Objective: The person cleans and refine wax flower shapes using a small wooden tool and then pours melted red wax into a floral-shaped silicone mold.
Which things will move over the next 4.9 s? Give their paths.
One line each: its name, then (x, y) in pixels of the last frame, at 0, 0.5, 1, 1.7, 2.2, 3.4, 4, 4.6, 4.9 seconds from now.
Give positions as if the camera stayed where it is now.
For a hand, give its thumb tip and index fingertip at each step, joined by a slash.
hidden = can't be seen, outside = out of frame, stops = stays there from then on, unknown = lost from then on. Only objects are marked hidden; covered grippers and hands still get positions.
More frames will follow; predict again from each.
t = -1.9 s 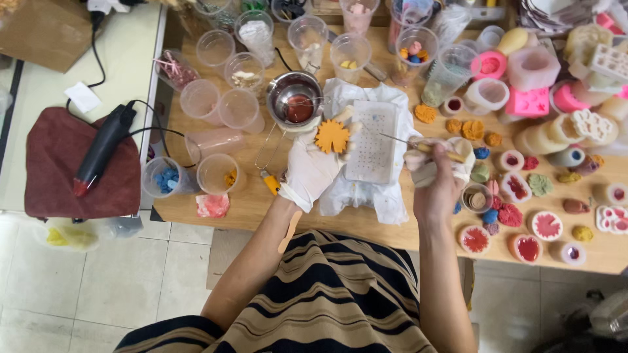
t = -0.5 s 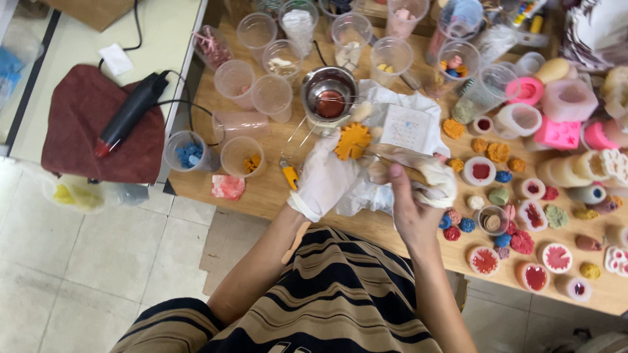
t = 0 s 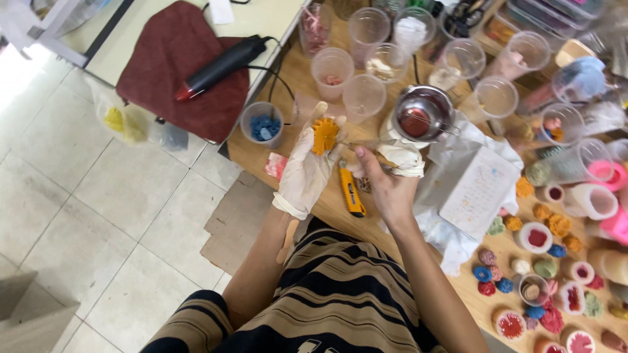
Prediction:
orange wax flower: (324, 135) (303, 124) (317, 120) (311, 121) (315, 123) (312, 123) (318, 121) stops
wooden-handled needle tool: (373, 157) (346, 144) (348, 136) (339, 133) (342, 133) (350, 134) (352, 132) (345, 133) (346, 131)
left hand: (309, 133)/(321, 108) (291, 121)/(299, 102) (308, 116)/(313, 100) (302, 114)/(306, 109) (306, 118)/(308, 111) (305, 117)/(304, 105) (311, 118)/(310, 104) stops
right hand: (360, 151)/(365, 152) (337, 145)/(342, 143) (354, 133)/(355, 140) (341, 139)/(346, 138) (344, 138)/(350, 143) (351, 138)/(353, 136) (349, 138)/(354, 129) (351, 139)/(356, 143) (346, 130)/(352, 139)

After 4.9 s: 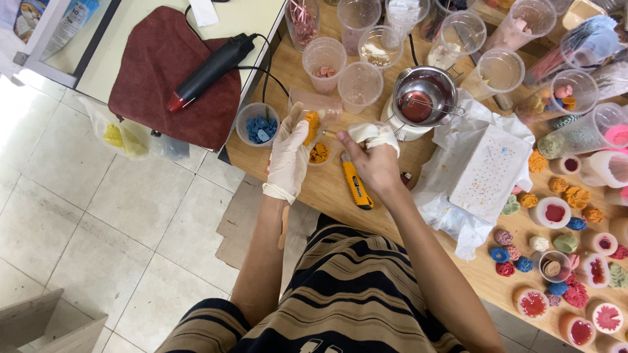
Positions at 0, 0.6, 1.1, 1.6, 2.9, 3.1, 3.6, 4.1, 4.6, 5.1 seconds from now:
orange wax flower: (310, 126) (306, 126) (308, 128) (291, 126) (320, 141) (368, 151) (498, 192) (490, 185) stops
wooden-handled needle tool: (339, 135) (340, 141) (345, 143) (357, 137) (511, 183) (515, 179) (529, 197) (522, 187) stops
left hand: (303, 124)/(301, 105) (299, 124)/(296, 107) (302, 124)/(299, 108) (282, 119)/(285, 103) (298, 123)/(326, 114) (345, 129)/(362, 125) (494, 200)/(512, 163) (366, 181)/(365, 174) (358, 167)/(368, 163) (364, 169)/(365, 166)
right hand: (339, 135)/(347, 142) (344, 144)/(351, 147) (341, 145)/(353, 138) (365, 133)/(367, 146) (502, 182)/(508, 176) (500, 188)/(511, 181) (504, 190)/(506, 185) (525, 196)/(523, 184) (482, 187)/(484, 181) (471, 187)/(474, 181)

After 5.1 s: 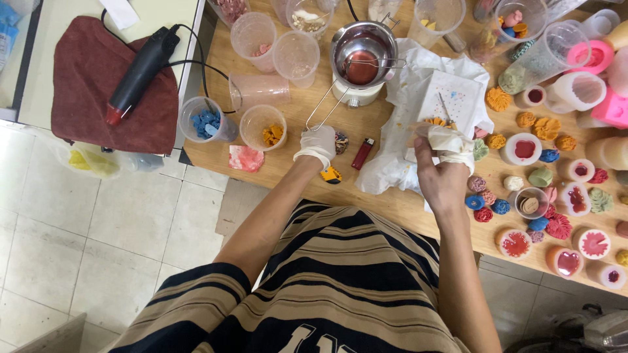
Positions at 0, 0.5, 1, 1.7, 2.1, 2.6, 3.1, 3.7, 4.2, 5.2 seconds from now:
orange wax flower: (436, 128) (436, 128) (436, 128) (436, 128) (436, 128) (436, 128) (436, 128) (436, 128) (436, 128) (457, 152)
left hand: (329, 143)/(329, 140) (330, 143)/(326, 140) (338, 150)/(340, 141) (343, 159)/(349, 148) (338, 154)/(344, 147) (356, 157)/(354, 132) (333, 159)/(337, 155) (315, 128)/(308, 130) (319, 152)/(319, 147) (457, 166)/(459, 118)
right hand: (418, 140)/(422, 133) (408, 144)/(411, 137) (345, 156)/(343, 146) (357, 155)/(356, 148) (385, 139)/(382, 136) (384, 148)/(377, 146) (371, 170)/(369, 163) (573, 222)/(536, 210) (586, 218)/(544, 218) (476, 292)/(466, 256)

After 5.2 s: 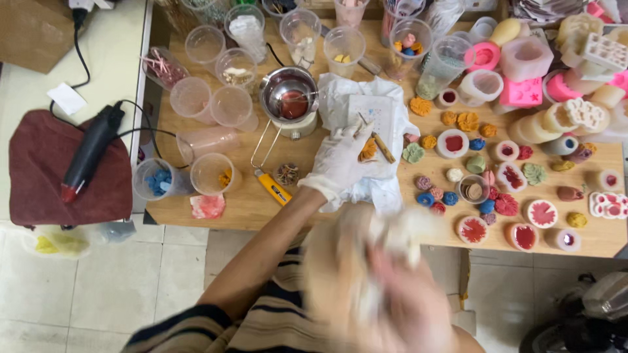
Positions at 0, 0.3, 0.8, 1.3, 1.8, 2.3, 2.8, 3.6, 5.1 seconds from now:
orange wax flower: (367, 149) (355, 146) (318, 146) (323, 145) (325, 142) (313, 138) (311, 140) (290, 161) (307, 172)
left hand: (378, 162)/(368, 121) (361, 163)/(355, 128) (310, 145)/(326, 143) (317, 154)/(329, 136) (318, 144)/(341, 131) (320, 144)/(326, 134) (326, 146)/(328, 134) (296, 151)/(313, 130) (313, 146)/(335, 154)
right hand: (385, 260)/(372, 231) (408, 182)/(409, 175) (342, 164)/(341, 169) (344, 153)/(340, 160) (342, 151)/(344, 156) (332, 154)/(354, 152) (335, 158)/(341, 158) (381, 135)/(376, 117) (368, 151)/(372, 136)

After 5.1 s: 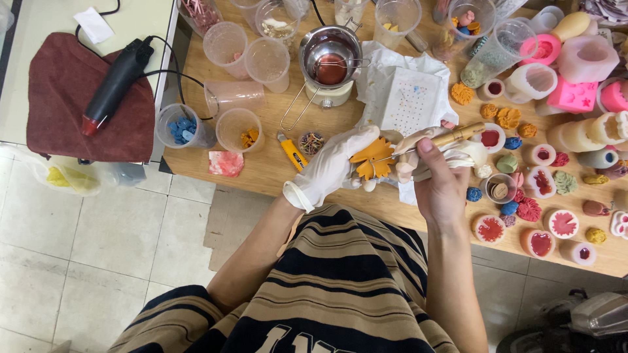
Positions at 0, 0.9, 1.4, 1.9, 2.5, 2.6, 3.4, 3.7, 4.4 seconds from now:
orange wax flower: (373, 159) (375, 148) (376, 147) (376, 145) (375, 145) (374, 144) (378, 147) (379, 146) (385, 150)
wooden-handled needle tool: (440, 141) (447, 143) (449, 146) (450, 147) (451, 147) (450, 146) (460, 149) (456, 148) (463, 152)
left hand: (370, 130)/(388, 142) (387, 170)/(398, 131) (390, 170)/(399, 126) (389, 165)/(398, 125) (389, 163)/(397, 126) (388, 164)/(396, 126) (392, 170)/(400, 119) (397, 167)/(401, 119) (398, 172)/(404, 116)
right hand: (427, 144)/(433, 128) (436, 145)/(440, 125) (439, 148)/(433, 138) (442, 148)/(439, 127) (440, 148)/(443, 126) (439, 147)/(442, 126) (445, 150)/(438, 142) (441, 151)/(445, 130) (452, 153)/(449, 131)

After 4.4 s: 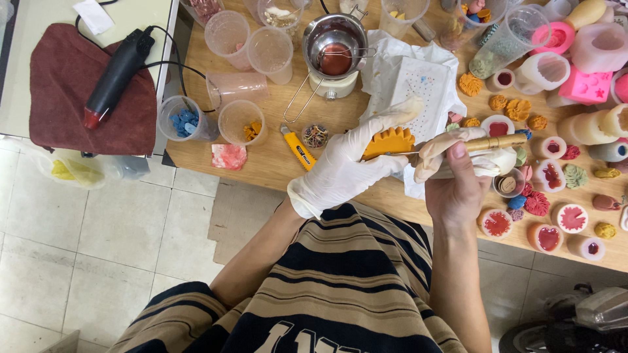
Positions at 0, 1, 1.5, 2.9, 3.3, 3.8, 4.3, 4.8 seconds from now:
orange wax flower: (389, 144) (385, 143) (384, 115) (405, 114) stops
wooden-handled needle tool: (471, 145) (482, 145) (430, 109) stops
left hand: (402, 167)/(409, 107) (396, 166)/(404, 115) (392, 118)/(393, 108) (268, 127)/(285, 125) (250, 132)/(259, 133) (268, 121)/(297, 142) (277, 113)/(293, 111) (255, 91)/(271, 87)
right hand: (458, 147)/(455, 123) (464, 144)/(450, 141) (422, 124)/(430, 112) (363, 148)/(357, 139) (354, 158)/(349, 151) (373, 165)/(369, 154) (370, 121)/(362, 114) outside

